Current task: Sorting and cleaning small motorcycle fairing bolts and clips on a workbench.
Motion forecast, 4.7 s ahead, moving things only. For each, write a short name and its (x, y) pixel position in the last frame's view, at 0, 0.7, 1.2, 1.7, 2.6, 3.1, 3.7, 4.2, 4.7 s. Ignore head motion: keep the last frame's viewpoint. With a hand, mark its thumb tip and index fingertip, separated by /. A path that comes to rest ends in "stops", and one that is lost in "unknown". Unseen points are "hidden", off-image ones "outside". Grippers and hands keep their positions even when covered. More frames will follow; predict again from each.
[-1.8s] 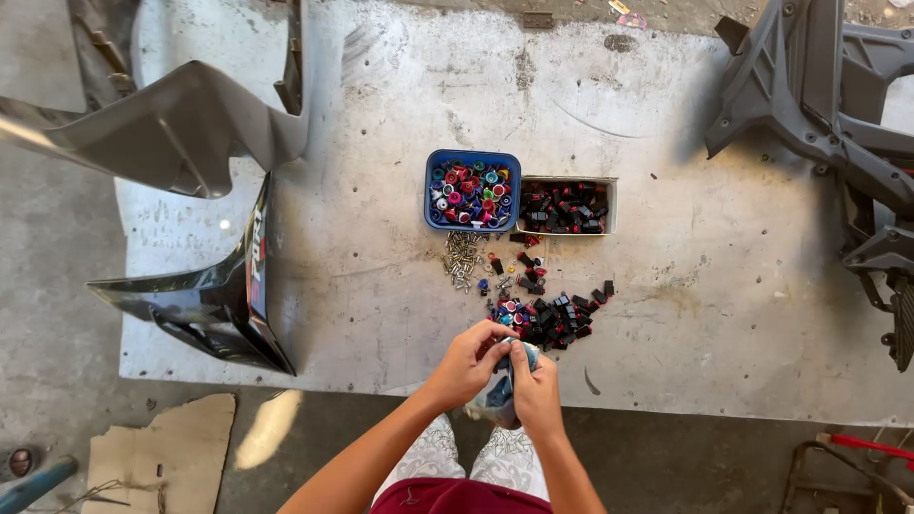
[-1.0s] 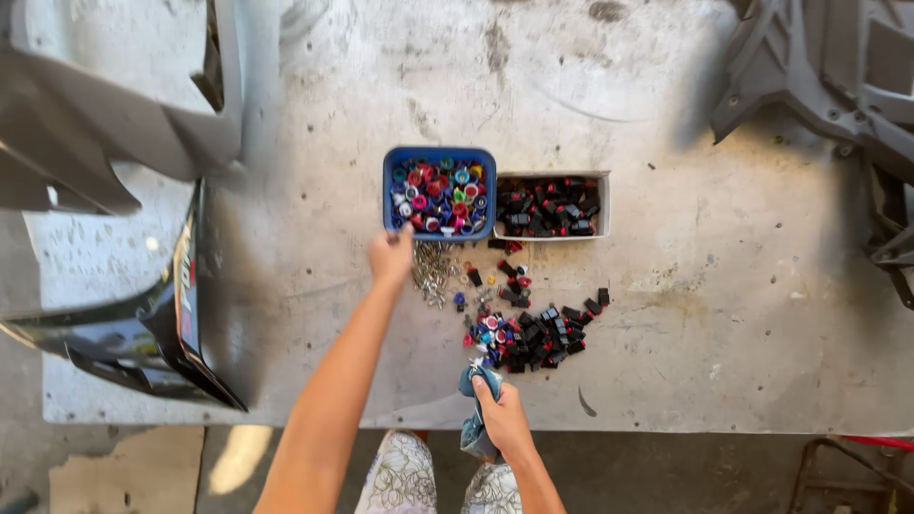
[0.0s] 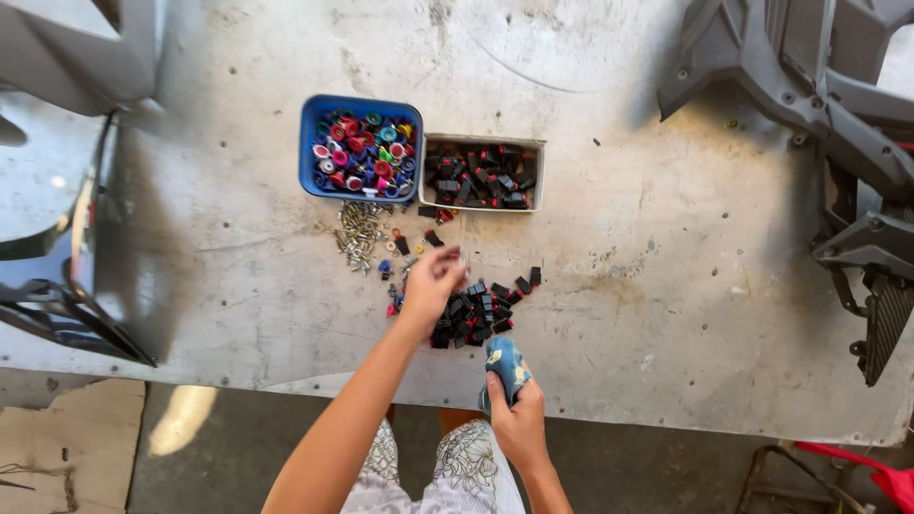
blue patterned cloth: (504, 371) (442, 474) outside outside outside outside outside outside (490, 399)
silver cup washer: (461, 266) (428, 418) (375, 501) outside outside outside hidden hidden hidden
left hand: (463, 269)/(458, 248) (412, 430)/(425, 416) outside/(371, 496) outside/(444, 507) outside outside outside outside (452, 406)/(465, 391)
right hand: (491, 377)/(488, 366) (424, 494)/(418, 480) outside outside outside outside outside outside (471, 401)/(476, 395)

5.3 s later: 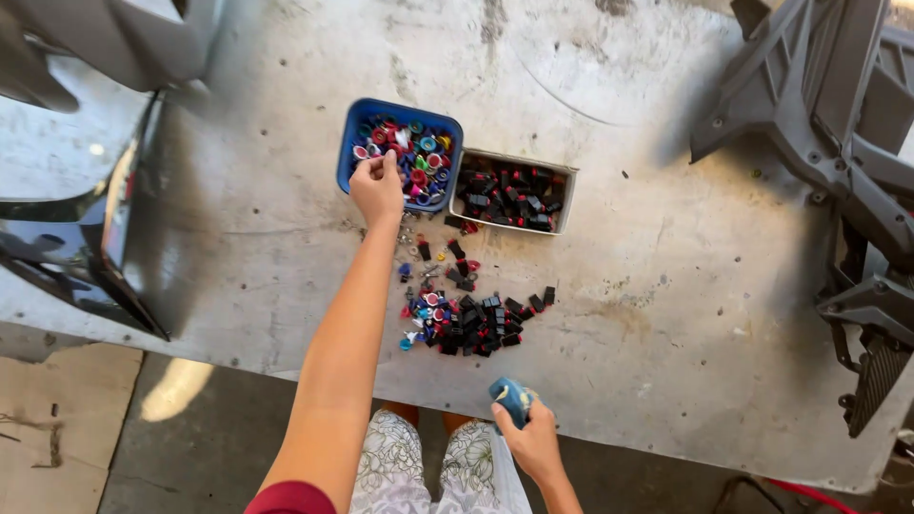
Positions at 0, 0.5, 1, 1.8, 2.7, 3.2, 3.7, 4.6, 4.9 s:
blue patterned cloth: (510, 401) (490, 420) (511, 417) outside outside outside outside outside (499, 512)
red cup washer: (468, 228) (468, 245) (457, 315) outside outside outside outside outside (388, 252)
left hand: (390, 154)/(392, 166) (471, 257)/(457, 240) (458, 306)/(449, 307) outside outside outside outside (340, 420)/(342, 429) (400, 249)/(397, 253)
right hand: (498, 408)/(499, 401) (487, 410)/(483, 420) (488, 422)/(491, 402) outside outside outside outside outside (518, 465)/(501, 471)

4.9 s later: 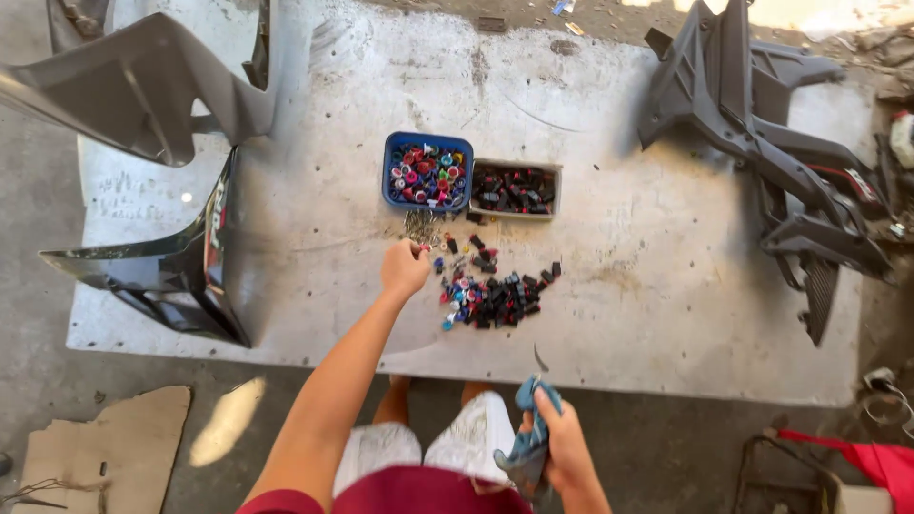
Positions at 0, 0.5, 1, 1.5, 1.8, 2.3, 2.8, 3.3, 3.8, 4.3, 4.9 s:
blue patterned cloth: (530, 434) (547, 414) (548, 410) (528, 377) (497, 436) (534, 491) (638, 439) (626, 426) (565, 462) (471, 458) (467, 442)
red cup washer: (491, 253) (491, 253) (495, 247) (535, 360) (527, 422) outside outside outside hidden hidden (428, 391)
left hand: (422, 254)/(419, 259) (470, 256)/(469, 256) (489, 262)/(485, 254) (502, 374)/(510, 355) (464, 439)/(485, 420) (517, 420)/(484, 482) (591, 454)/(604, 410) (604, 422)/(615, 419) (560, 483)/(563, 488) (436, 441)/(426, 447) (453, 351)/(465, 347)
right hand: (540, 395)/(527, 404) (546, 388)/(539, 405) (546, 388)/(536, 404) (516, 385)/(510, 378) (491, 433)/(483, 431) (511, 474)/(517, 490) (592, 440)/(610, 435) (619, 443)/(605, 441) (571, 460)/(553, 469) (431, 440)/(451, 451) (493, 398)/(481, 422)

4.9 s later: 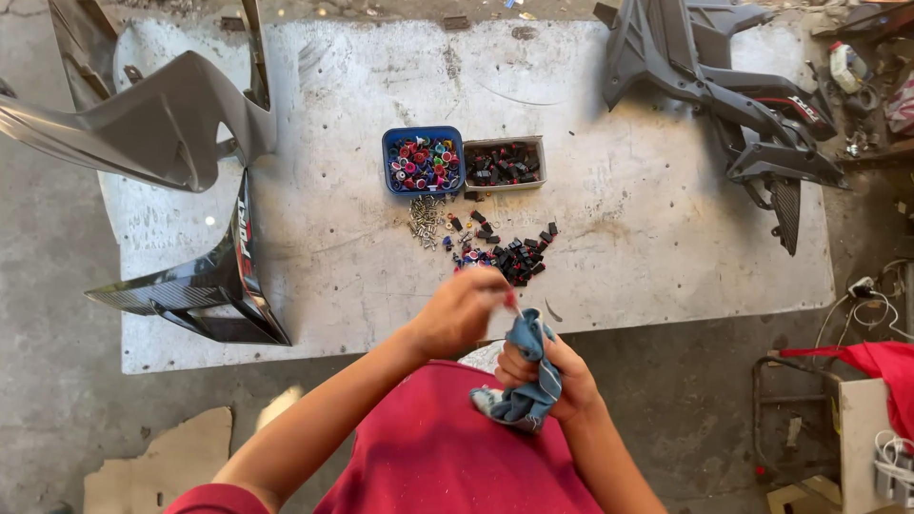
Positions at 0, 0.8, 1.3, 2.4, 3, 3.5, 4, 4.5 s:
blue patterned cloth: (527, 374) (576, 360) (572, 361) (525, 349) (587, 327) (628, 318) (629, 313) (586, 313)
black and red clip: (478, 217) (478, 217) hidden hidden hidden (581, 271) (584, 280) (543, 277)
left hand: (502, 301)/(510, 297) (424, 203)/(416, 202) (470, 260)/(472, 254) (509, 307)/(509, 336) (569, 290)/(578, 317) (582, 245)/(598, 265) (581, 260)/(592, 253) (529, 255)/(546, 265)
right hand: (541, 334)/(535, 356) (571, 347)/(563, 355) (566, 348)/(562, 358) (524, 370)/(521, 343) (578, 345)/(572, 332) (629, 332)/(618, 334) (620, 332)/(613, 328) (574, 328)/(566, 314)

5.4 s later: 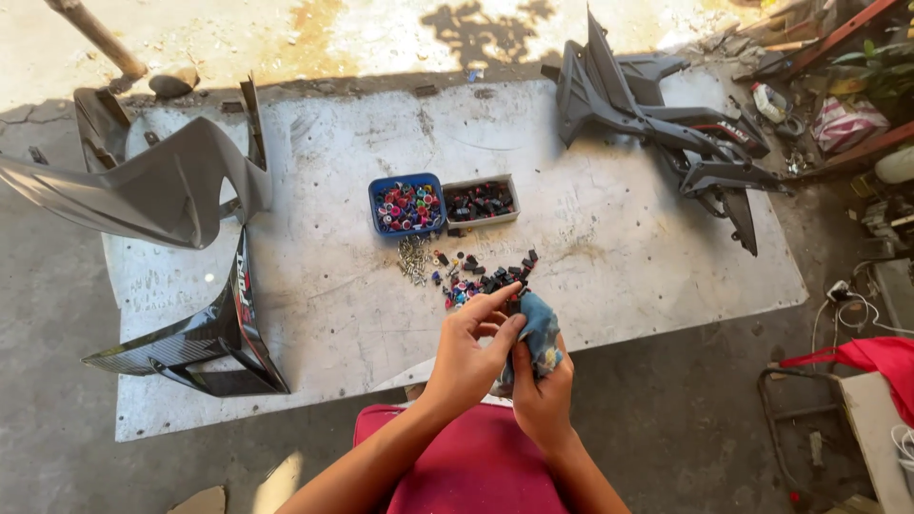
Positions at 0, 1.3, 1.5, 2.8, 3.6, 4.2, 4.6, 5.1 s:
blue patterned cloth: (534, 336) (600, 298) (581, 309) (518, 305) (547, 300) (560, 267) (494, 297) (464, 345)
black and red clip: (513, 304) (570, 279) (550, 279) (488, 288) (499, 277) (530, 277) (490, 293) (433, 317)
left hand: (520, 326)/(524, 288) (576, 286)/(574, 262) (555, 287)/(557, 264) (482, 296)/(486, 276) (494, 285)/(490, 270) (536, 287)/(524, 270) (477, 321)/(486, 310) (433, 332)/(434, 313)
right hand: (518, 345)/(515, 328) (593, 314)/(586, 310) (575, 328)/(570, 319) (507, 317)/(500, 303) (544, 319)/(533, 317) (550, 278)/(544, 267) (485, 312)/(475, 305) (456, 330)/(446, 328)

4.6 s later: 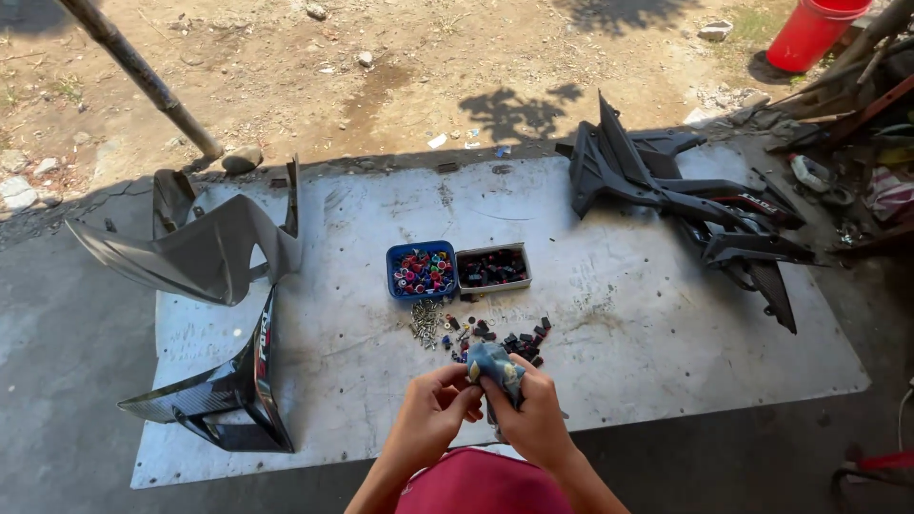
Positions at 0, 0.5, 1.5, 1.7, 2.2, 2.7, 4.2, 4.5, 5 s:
blue patterned cloth: (494, 371) (466, 413) (502, 372) (512, 369) (533, 387) (526, 415) (574, 403) (608, 382) (605, 389)
black and red clip: (493, 366) (433, 383) (479, 379) (483, 379) (473, 320) hidden hidden hidden hidden
small silver bolt: hidden hidden hidden hidden hidden hidden (552, 394) (573, 384) (564, 394)
left hand: (477, 392)/(489, 381) (430, 398)/(434, 379) (488, 385)/(491, 381) (495, 383)/(490, 375) (477, 323)/(474, 327) (464, 332)/(457, 319) (552, 400)/(548, 389) (570, 387)/(565, 373) (571, 400)/(561, 373)
right hand: (483, 385)/(475, 376) (459, 397)/(452, 394) (491, 384)/(486, 374) (502, 380)/(494, 372) (520, 379)/(517, 391) (522, 411)/(520, 415) (567, 423)/(565, 397) (599, 401)/(596, 376) (600, 404)/(588, 390)

